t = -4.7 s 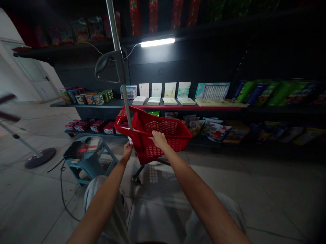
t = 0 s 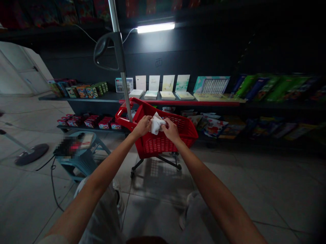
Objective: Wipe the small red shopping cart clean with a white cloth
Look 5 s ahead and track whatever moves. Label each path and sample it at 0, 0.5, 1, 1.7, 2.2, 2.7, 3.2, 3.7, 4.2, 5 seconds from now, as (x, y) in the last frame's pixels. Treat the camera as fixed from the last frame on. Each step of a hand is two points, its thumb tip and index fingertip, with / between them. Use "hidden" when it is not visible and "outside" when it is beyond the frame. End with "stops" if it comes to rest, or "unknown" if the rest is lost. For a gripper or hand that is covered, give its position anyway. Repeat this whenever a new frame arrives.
white cloth: (157, 123) (150, 126) (153, 127) (171, 135) (187, 134) (187, 132) (165, 135) (157, 138) (152, 140) (146, 143)
left hand: (150, 122)/(153, 119) (146, 128)/(145, 127) (147, 125)/(144, 126) (149, 129)/(141, 128) (149, 129)/(140, 128) (150, 128)/(140, 127) (157, 127)/(147, 127) (158, 127)/(148, 127) (158, 127)/(147, 127) (155, 129)/(147, 128)
right hand: (162, 126)/(161, 125) (150, 129)/(148, 127) (158, 133)/(155, 124) (171, 136)/(168, 133) (189, 134)/(189, 128) (188, 135)/(190, 129) (162, 138)/(164, 135) (158, 136)/(159, 137) unknown

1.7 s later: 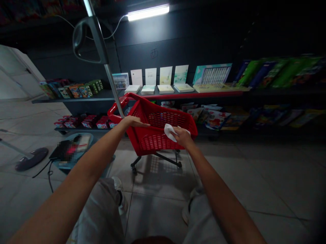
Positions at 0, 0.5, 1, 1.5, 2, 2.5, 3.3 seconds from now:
white cloth: (170, 132) (187, 130) (188, 128) (165, 132) (156, 136) (151, 138) (144, 142)
left hand: (147, 128)/(139, 127) (147, 127)/(137, 127) (147, 126)/(137, 126) (155, 125)/(145, 125) (156, 124)/(145, 125) (156, 125)/(145, 125) (153, 127)/(144, 126)
right hand: (170, 133)/(168, 130) (190, 130)/(189, 124) (189, 131)/(191, 124) (161, 136)/(163, 132) (157, 134)/(158, 135) unknown

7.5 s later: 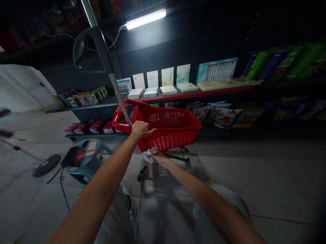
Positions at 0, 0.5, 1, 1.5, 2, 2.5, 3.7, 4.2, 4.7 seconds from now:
small red shopping cart: (160, 129) (161, 130) (160, 130) (158, 130) (156, 129) (153, 129) hidden (147, 129) (145, 128)
white cloth: hidden hidden (209, 127) (168, 129) (169, 130) (171, 138) (152, 148) (151, 146) (152, 150)
left hand: (157, 130)/(146, 130) (157, 129)/(145, 130) (155, 128)/(144, 130) (155, 128)/(143, 131) (149, 127)/(139, 130) (143, 128)/(140, 129) unknown

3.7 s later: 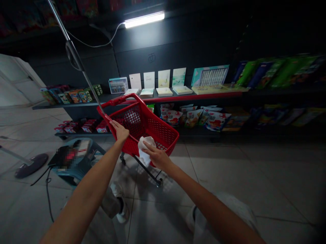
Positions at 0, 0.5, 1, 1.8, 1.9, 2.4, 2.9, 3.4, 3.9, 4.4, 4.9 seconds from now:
small red shopping cart: hidden (141, 130) (139, 129) (140, 131) (139, 131) (139, 135) (141, 135) (145, 135) (152, 134) stops
white cloth: (146, 150) (144, 148) (146, 152) (157, 153) (164, 146) (146, 165) (142, 165) (165, 156) (155, 169) (169, 161) (162, 161)
right hand: (152, 156)/(141, 150) (146, 154)/(140, 150) (152, 160)/(142, 156) (165, 153)/(157, 153) (171, 148)/(164, 146) (147, 157)/(145, 157) (139, 158)/(140, 156) (163, 148)/(166, 151) (147, 161)/(151, 163) (161, 155)/(163, 158) (156, 157)/(159, 159)

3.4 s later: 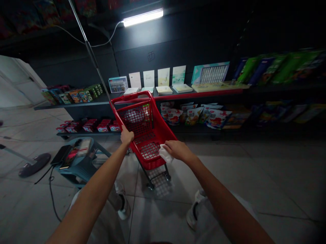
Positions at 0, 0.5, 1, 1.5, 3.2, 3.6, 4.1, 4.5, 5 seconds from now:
small red shopping cart: (146, 133) (153, 132) (155, 131) (154, 132) (150, 129) (148, 129) (147, 131) (146, 131) (147, 136)
white cloth: (166, 153) (156, 166) (169, 159) (163, 158) (168, 170) (183, 148) (162, 153) (177, 138) (168, 135)
left hand: (131, 133)/(122, 125) (138, 132)/(130, 124) (139, 130)/(135, 125) (139, 131)/(134, 125) (136, 131)/(128, 125) (134, 131)/(126, 125) (133, 132)/(126, 125) (133, 132)/(126, 124) (129, 133)/(127, 125)
right hand: (163, 146)/(166, 149) (147, 158)/(152, 160) (161, 152)/(164, 156) (157, 155)/(159, 157) (167, 168)/(167, 166) (185, 146)/(188, 145) (161, 158)/(157, 153) (181, 142)/(177, 138) (173, 136)/(169, 130)

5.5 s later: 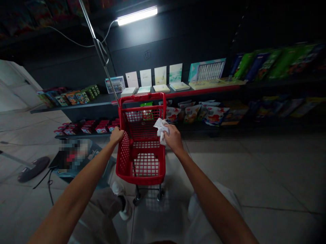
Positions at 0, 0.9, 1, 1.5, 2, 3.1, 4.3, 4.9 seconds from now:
small red shopping cart: (143, 142) (141, 147) (142, 147) (145, 146) (149, 148) (157, 142) (146, 143) (154, 141)
white cloth: (162, 130) (154, 157) (153, 167) (161, 158) (175, 118) (176, 139) (162, 136) (173, 137)
left hand: (122, 132)/(121, 130) (123, 131)/(122, 128) (123, 131)/(123, 127) (128, 129)/(128, 126) (131, 130)/(131, 127) (140, 131)/(136, 127) (129, 135)/(123, 130) (136, 133)/(131, 128)
right hand: (165, 132)/(162, 126) (160, 167)/(152, 165) (158, 178)/(150, 178) (159, 161)/(156, 159) (174, 124)/(171, 118) (177, 143)/(176, 136) (164, 137)/(163, 134) (174, 138)/(173, 135)

